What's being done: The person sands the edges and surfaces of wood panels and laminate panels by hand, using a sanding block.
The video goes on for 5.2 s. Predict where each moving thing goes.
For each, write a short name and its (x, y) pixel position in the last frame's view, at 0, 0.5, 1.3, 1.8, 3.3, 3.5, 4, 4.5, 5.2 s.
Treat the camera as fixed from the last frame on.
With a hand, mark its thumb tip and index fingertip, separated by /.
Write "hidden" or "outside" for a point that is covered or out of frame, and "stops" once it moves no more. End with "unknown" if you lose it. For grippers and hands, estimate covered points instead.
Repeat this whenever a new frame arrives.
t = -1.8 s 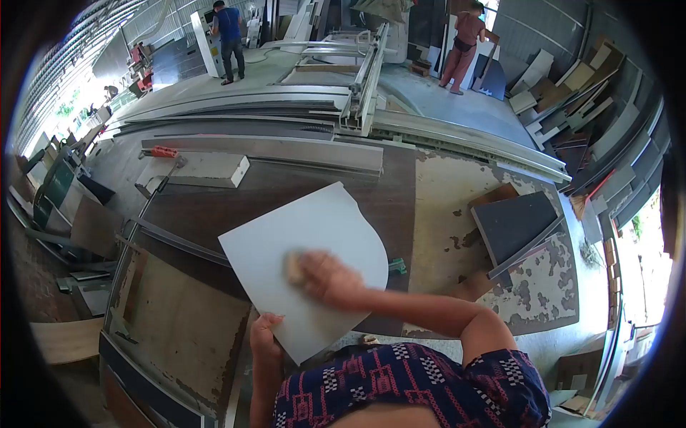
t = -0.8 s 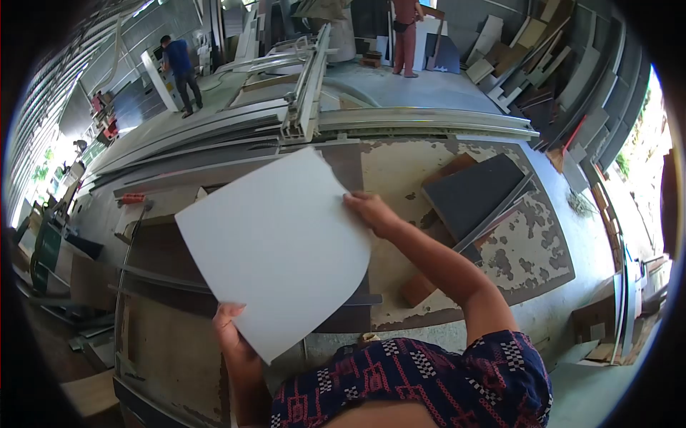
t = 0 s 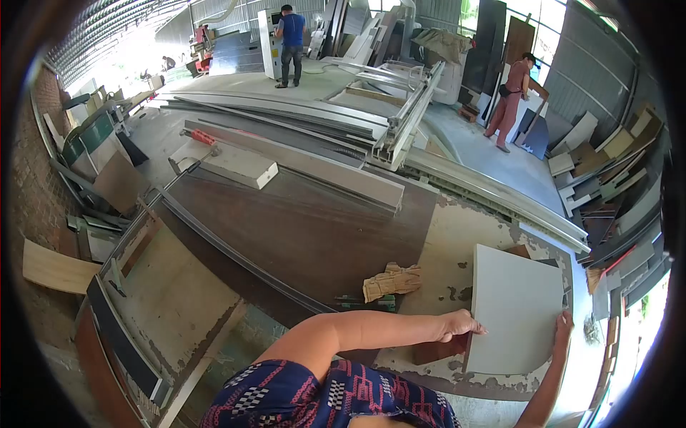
crumpled tan sanding cloth: (392, 281) (392, 281) (392, 281) (392, 281) (392, 281) (392, 281) (392, 281) (398, 281) (508, 301)
left hand: (485, 330)/(484, 332) (465, 327)/(459, 330) (234, 113)/(244, 112) (354, 88)/(353, 89) (539, 421)/(535, 408) outside outside/(468, 420) (402, 307)/(388, 281) (527, 321)/(524, 313)
right hand: (561, 316)/(563, 310) (558, 323)/(564, 318) outside outside (557, 376)/(555, 376) (565, 363)/(563, 364) (581, 333)/(584, 321) (561, 349)/(563, 335) (566, 340)/(571, 320)

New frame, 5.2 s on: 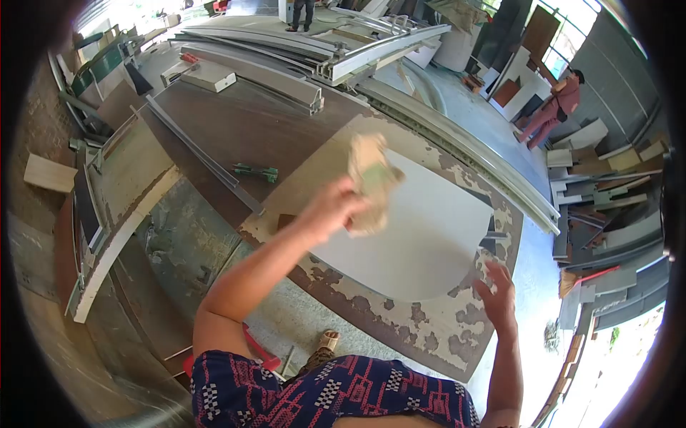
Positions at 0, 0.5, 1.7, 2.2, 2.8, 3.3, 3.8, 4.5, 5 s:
crumpled tan sanding cloth: (370, 184) (394, 235) (469, 206) (348, 240) (393, 203) (473, 219) (355, 251) (505, 214) (374, 188)
left hand: (368, 196)/(373, 191) (391, 283)/(385, 257) (304, 261)/(295, 228) (316, 255)/(318, 240) (317, 252)/(318, 238) (316, 252)/(318, 237) (316, 252)/(315, 236) (326, 233)/(326, 221) (319, 235)/(309, 215)
right hand: (473, 289)/(486, 264) (394, 280)/(397, 244) (466, 219)/(462, 201) (339, 264)/(349, 220) (386, 214)/(394, 188) (478, 215)/(475, 202) (362, 282)/(361, 247) (499, 206)/(503, 202) (378, 203)/(370, 188)

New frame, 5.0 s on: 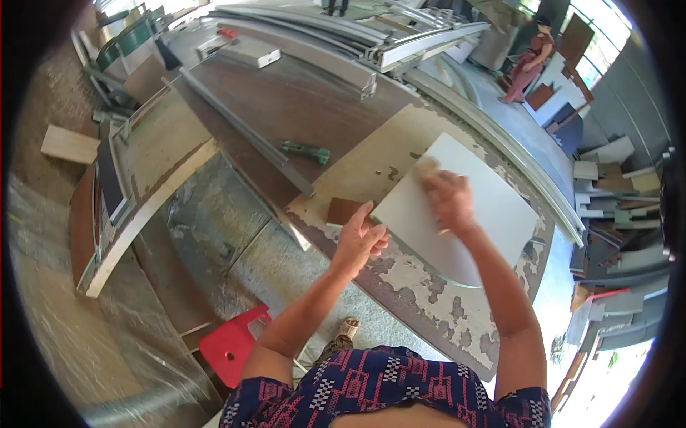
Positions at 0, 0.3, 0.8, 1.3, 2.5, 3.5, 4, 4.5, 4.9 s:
crumpled tan sanding cloth: (431, 180) (497, 183) (498, 183) (424, 178) (464, 220) (471, 216) (498, 217) (456, 216) (408, 214)
left hand: (380, 223)/(368, 201) (252, 85)/(233, 64) (345, 213)/(340, 168) (399, 250)/(380, 208) (397, 252)/(379, 208) outside outside (497, 400)/(506, 395) (434, 307)/(426, 277)
right hand: (437, 196)/(431, 180) (495, 188)/(495, 178) (497, 188)/(495, 175) (437, 196)/(431, 180) (468, 246)/(466, 220) (486, 239)/(479, 220) (505, 235)/(501, 217) (538, 215)/(535, 205) (424, 238)/(413, 217)

